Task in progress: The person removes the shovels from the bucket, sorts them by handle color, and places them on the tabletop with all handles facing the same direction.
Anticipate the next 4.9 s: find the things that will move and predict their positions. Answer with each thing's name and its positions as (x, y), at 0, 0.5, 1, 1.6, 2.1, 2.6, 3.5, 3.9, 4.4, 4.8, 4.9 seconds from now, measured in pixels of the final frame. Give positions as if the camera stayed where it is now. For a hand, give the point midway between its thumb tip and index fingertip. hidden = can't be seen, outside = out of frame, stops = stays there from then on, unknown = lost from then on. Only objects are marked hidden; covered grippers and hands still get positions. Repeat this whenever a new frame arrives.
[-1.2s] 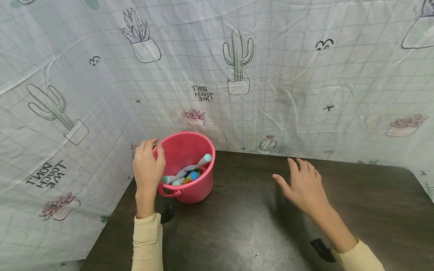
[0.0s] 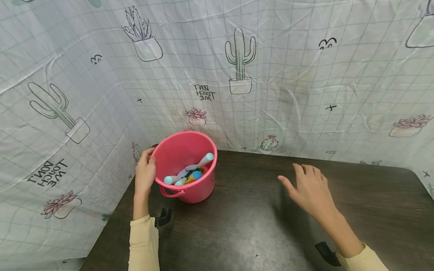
pink plastic bucket: (185, 167) (187, 169) (187, 169) (189, 171) (192, 172) stops
green shovel with yellow handle: (193, 178) (193, 178) (193, 178) (193, 178) (193, 178) (193, 178) (193, 178) (205, 172) (202, 177) stops
left hand: (162, 152) (166, 153) (170, 148) (173, 150) (170, 155) (173, 155) (173, 156) (170, 160) (172, 165) stops
right hand: (293, 169) (294, 171) (296, 171) (295, 174) (297, 176) (291, 173) (222, 150) (222, 150) (222, 157) stops

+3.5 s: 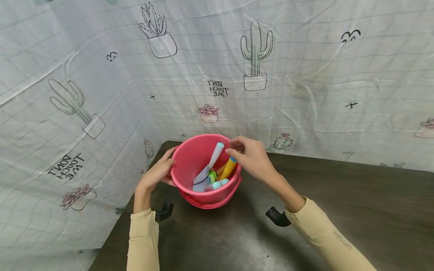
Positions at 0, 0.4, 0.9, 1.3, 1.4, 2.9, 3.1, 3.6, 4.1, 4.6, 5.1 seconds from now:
green shovel with yellow handle: (227, 170) (226, 168) (226, 168) (226, 166) (227, 166) (222, 167) (224, 165) (231, 160) (237, 153) (244, 149) (256, 153)
left hand: (185, 153) (182, 158) (184, 162) (184, 163) (183, 163) (184, 161) (183, 160) (183, 163) stops
right hand: (235, 148) (234, 148) (235, 155) (236, 154) (236, 154) (227, 156) (232, 153) (239, 147) (250, 133) (259, 129) (281, 136)

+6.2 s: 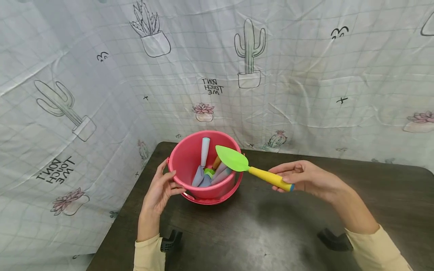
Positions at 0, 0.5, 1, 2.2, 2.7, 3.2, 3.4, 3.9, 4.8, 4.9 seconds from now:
green shovel with yellow handle: (253, 170) (268, 166) (279, 166) (291, 169) (295, 171) (299, 175) (298, 176) (298, 178) stops
right hand: (282, 176) (284, 182) (295, 179) (305, 182) (308, 183) (311, 185) (310, 187) (307, 187) stops

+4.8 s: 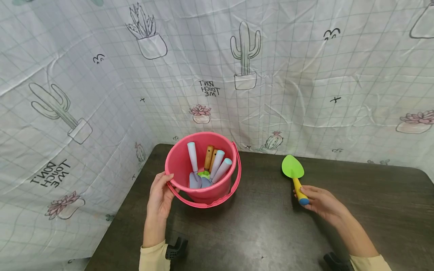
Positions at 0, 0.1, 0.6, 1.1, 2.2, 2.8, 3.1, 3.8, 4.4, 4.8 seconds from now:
left hand: (178, 171) (178, 171) (178, 170) (176, 159) (178, 157) (178, 158) (177, 158) (177, 158) (177, 159) (177, 162)

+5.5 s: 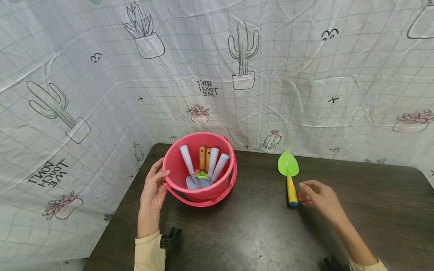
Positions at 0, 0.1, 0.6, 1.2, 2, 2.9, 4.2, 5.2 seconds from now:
right hand: (306, 183) (306, 182) (303, 180) (301, 177) (299, 167) (275, 142) (228, 144) (212, 142)

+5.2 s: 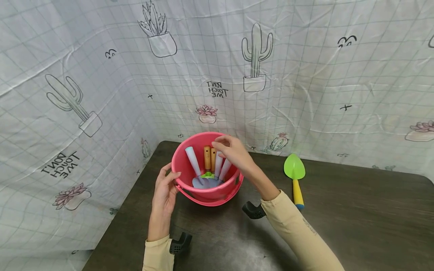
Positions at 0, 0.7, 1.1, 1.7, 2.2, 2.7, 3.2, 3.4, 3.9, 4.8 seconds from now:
right hand: (221, 143) (216, 143) (212, 144) (210, 143) (208, 143) (205, 146) (209, 154) (212, 153) (208, 156) (217, 148)

